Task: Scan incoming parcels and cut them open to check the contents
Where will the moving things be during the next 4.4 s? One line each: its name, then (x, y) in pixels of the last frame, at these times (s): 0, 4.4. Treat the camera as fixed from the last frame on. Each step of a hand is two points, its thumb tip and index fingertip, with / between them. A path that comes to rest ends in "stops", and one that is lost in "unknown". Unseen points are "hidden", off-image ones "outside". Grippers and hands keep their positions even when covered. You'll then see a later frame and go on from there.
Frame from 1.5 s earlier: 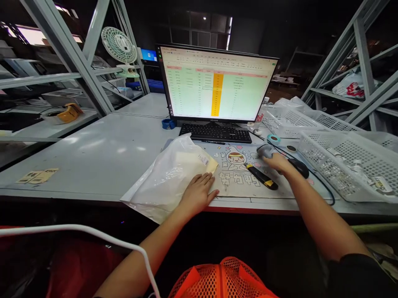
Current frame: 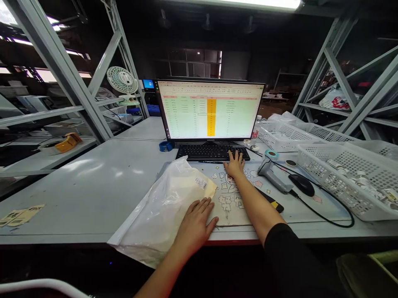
left hand: (215, 217)/(214, 204) outside

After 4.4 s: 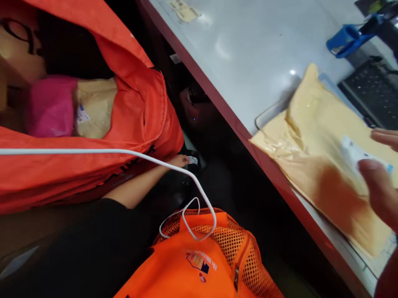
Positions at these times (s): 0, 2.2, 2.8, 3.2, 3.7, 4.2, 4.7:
large yellow padded envelope: hidden (273, 90) (269, 80) stops
small black plastic mailer: (194, 170) (237, 174) outside (373, 225) (371, 234) outside outside
left hand: (197, 156)/(193, 159) (246, 152)/(239, 140) outside/(394, 173) (366, 175)/(363, 162) (340, 240)/(368, 225) (369, 269)/(391, 242) outside

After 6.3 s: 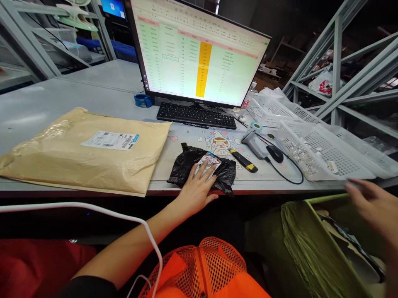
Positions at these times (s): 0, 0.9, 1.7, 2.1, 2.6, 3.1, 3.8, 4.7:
grey barcode scanner: (254, 145) (254, 145) (252, 141) (250, 152) (250, 161) (252, 141) (256, 147) (256, 147)
small black plastic mailer: (204, 170) (204, 172) (207, 174) (206, 171) (206, 172) (208, 170) (180, 151) hidden
left hand: (218, 197)/(216, 178) (219, 203)/(223, 180) (220, 206)/(225, 183) (223, 207)/(227, 183) (222, 206)/(228, 182) (196, 180)/(206, 170) (169, 153)/(172, 156) unknown
right hand: (328, 175)/(322, 171) (212, 156)/(216, 164) (249, 148)/(254, 144) (252, 162)/(250, 157) (253, 168)/(253, 166) (246, 141)/(249, 138) (215, 126)/(221, 124) (234, 159)/(237, 153)

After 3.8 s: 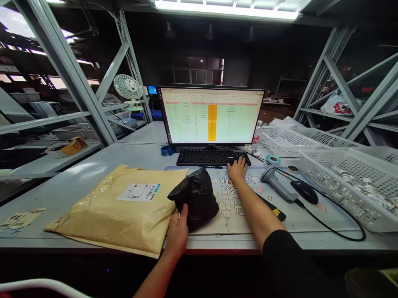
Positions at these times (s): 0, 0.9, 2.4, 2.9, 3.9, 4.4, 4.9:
small black plastic mailer: (195, 199) hidden (218, 222) (206, 221) (220, 227) hidden hidden
black and yellow utility knife: (272, 209) (259, 200) (275, 207) stops
clear printed plastic bag: hidden hidden hidden (210, 211) (211, 195) (201, 186) (217, 174)
beige oval silicone pad: hidden hidden hidden (209, 210) (209, 193) (200, 185) (216, 173)
right hand: (229, 164)/(236, 160) (254, 200)/(256, 192) (235, 215)/(231, 207) (224, 238)/(225, 244) (245, 231)/(240, 230) unknown

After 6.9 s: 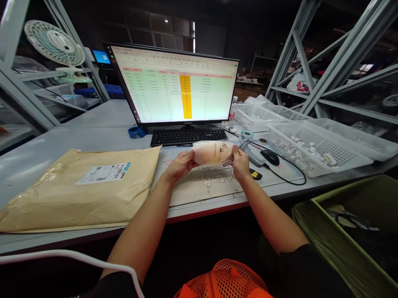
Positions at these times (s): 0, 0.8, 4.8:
clear printed plastic bag: (215, 154) (301, 156) hidden
beige oval silicone pad: (210, 153) (169, 144) (189, 155)
left hand: (194, 150)/(200, 154) (161, 136)/(167, 140) (186, 141)/(190, 146)
right hand: (234, 142)/(228, 152) (328, 162)/(319, 172) (205, 158)/(207, 140)

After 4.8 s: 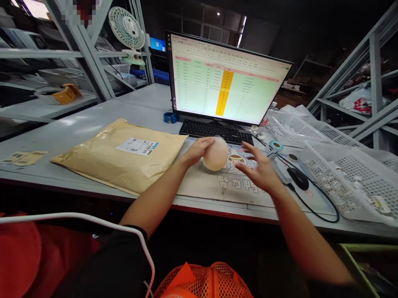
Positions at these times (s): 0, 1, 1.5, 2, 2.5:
beige oval silicone pad: (215, 153) (209, 131) (208, 128) (213, 124) (211, 121)
left hand: (217, 140)/(218, 144) (205, 136)/(199, 134) (203, 131)/(195, 126) (201, 130)/(197, 125) (204, 134)/(198, 118)
right hand: (231, 161)/(236, 143) (220, 115)/(218, 123) (220, 130)/(217, 119) (226, 123)/(224, 115) (221, 118)/(222, 112)

